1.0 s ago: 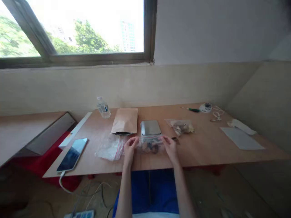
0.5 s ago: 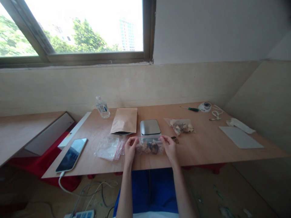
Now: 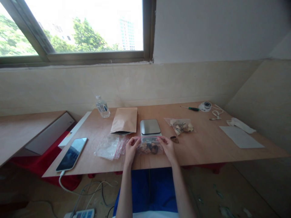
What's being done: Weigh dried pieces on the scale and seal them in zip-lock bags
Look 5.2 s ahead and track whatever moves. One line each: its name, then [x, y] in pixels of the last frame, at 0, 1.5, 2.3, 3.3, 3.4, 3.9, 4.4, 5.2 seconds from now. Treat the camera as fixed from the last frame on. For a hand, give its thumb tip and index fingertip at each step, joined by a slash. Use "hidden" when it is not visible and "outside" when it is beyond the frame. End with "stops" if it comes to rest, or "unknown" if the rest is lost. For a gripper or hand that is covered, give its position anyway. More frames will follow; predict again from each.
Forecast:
left hand: [140, 140]/[141, 140] [142, 141]/[143, 141] [146, 141]/[147, 140] [147, 142]/[147, 141] [147, 142]/[147, 141] [148, 142]/[149, 141] [147, 142]/[148, 141] [139, 137]/[145, 141]
right hand: [159, 138]/[157, 138] [157, 140]/[156, 139] [157, 140]/[156, 139] [154, 140]/[154, 140] [154, 141]/[154, 140] [152, 141]/[151, 141] [151, 141]/[150, 141] [157, 136]/[154, 137]

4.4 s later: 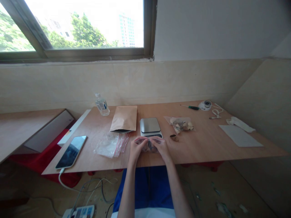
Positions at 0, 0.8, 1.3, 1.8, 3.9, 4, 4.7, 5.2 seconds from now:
clear zip-lock bag of dried pieces: [150, 146] [148, 144] [152, 143] [186, 132] [184, 129] stops
left hand: [147, 140]/[148, 140] [139, 135]/[144, 140] [132, 134]/[140, 143] [122, 134]/[131, 138] [124, 126]/[126, 123] [124, 126]/[126, 123] [125, 124]/[127, 122] [122, 122]/[124, 120]
right hand: [151, 139]/[149, 139] [157, 134]/[154, 135] [168, 131]/[162, 134] [198, 122]/[200, 121] unknown

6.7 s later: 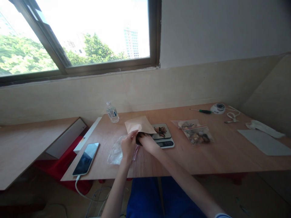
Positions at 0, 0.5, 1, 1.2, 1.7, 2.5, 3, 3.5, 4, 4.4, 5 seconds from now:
small tan dried piece: hidden hidden hidden hidden hidden hidden hidden hidden [147, 139] [154, 137] [155, 136]
left hand: [136, 133]/[138, 131] [134, 133]/[136, 130] [132, 130]/[133, 128] [131, 131]/[132, 128] [131, 130]/[133, 128] [134, 131]/[136, 129] [134, 135]/[136, 132] [136, 135]/[138, 132] [133, 133]/[134, 130] [133, 133]/[134, 130] [135, 135]/[137, 132]
right hand: [140, 139]/[136, 137] [143, 141]/[135, 139] [159, 133]/[153, 131] [162, 131]/[156, 128] [171, 132]/[170, 133] [152, 142]/[146, 140] [137, 138]/[134, 137] [139, 138]/[134, 135] [152, 142]/[149, 139] [157, 137]/[154, 138] [140, 141]/[135, 138]

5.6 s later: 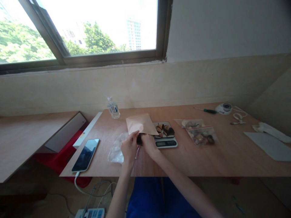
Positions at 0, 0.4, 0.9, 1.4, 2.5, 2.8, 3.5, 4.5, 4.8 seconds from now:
brown kraft paper pouch: [142, 125] [142, 125] [138, 124] [137, 122] [135, 118] stops
clear zip-lock bag with red seal: hidden hidden hidden hidden [126, 144] [125, 145] [149, 133] [153, 134] [155, 140]
left hand: [137, 134]/[138, 131] [136, 133]/[138, 130] [131, 131]/[132, 128] [129, 128]/[130, 126] [125, 137]/[125, 134] [131, 148]/[130, 148] [154, 150]/[155, 141] [147, 138]/[146, 139] [147, 139]/[147, 142]
right hand: [143, 136]/[139, 133] [143, 140]/[139, 137] [169, 122]/[170, 122] [170, 123]/[167, 122] [178, 139]/[173, 136] [174, 142]/[169, 140] [158, 144]/[155, 142] [169, 133]/[170, 127] [166, 135]/[167, 129]

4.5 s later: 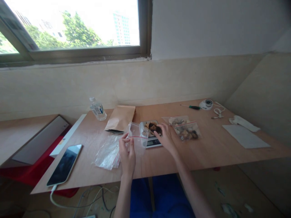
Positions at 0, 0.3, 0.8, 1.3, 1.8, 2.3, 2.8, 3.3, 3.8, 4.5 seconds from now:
clear zip-lock bag with red seal: [138, 136] [141, 141] [143, 143] [142, 144] [142, 148] [141, 145] [140, 145] [139, 146] [140, 147] [137, 147]
dark curved dried piece: [158, 131] [156, 132] [157, 133] [162, 130] [145, 144] hidden hidden hidden hidden hidden
left hand: [132, 140]/[132, 141] [133, 141]/[133, 143] [136, 142]/[136, 143] [136, 143]/[136, 143] [135, 145]/[135, 146] [133, 146]/[132, 148] [132, 146]/[132, 148] [131, 146]/[131, 147] [131, 146]/[131, 147] [128, 146]/[128, 148]
right hand: [156, 132]/[157, 126] [153, 134]/[155, 128] [156, 133]/[154, 131] [157, 129]/[157, 125] [147, 132]/[141, 130] [153, 127]/[151, 122] [153, 129]/[153, 127] [155, 127]/[155, 128] [142, 130]/[138, 128] [147, 129]/[148, 126]

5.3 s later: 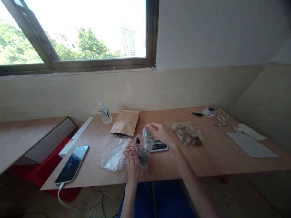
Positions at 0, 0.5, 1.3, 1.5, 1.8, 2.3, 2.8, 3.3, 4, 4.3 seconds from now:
clear zip-lock bag with red seal: [142, 151] [141, 152] [144, 148] [149, 151] [152, 155] [155, 155] stops
left hand: [134, 149]/[133, 150] [132, 149]/[132, 151] [136, 149]/[137, 151] [140, 150]/[141, 149] [140, 148]/[142, 147] [144, 146]/[145, 148] [143, 147]/[145, 148] [143, 147]/[144, 149] [145, 148]/[146, 148] [146, 148]/[147, 148]
right hand: [148, 126]/[144, 129] [150, 134]/[149, 133] [145, 155]/[150, 138] [153, 148]/[150, 139] [162, 147]/[155, 146] [167, 146]/[166, 146] [170, 145]/[167, 145] [170, 145]/[168, 145] [167, 146]/[166, 146] [168, 146]/[166, 146]

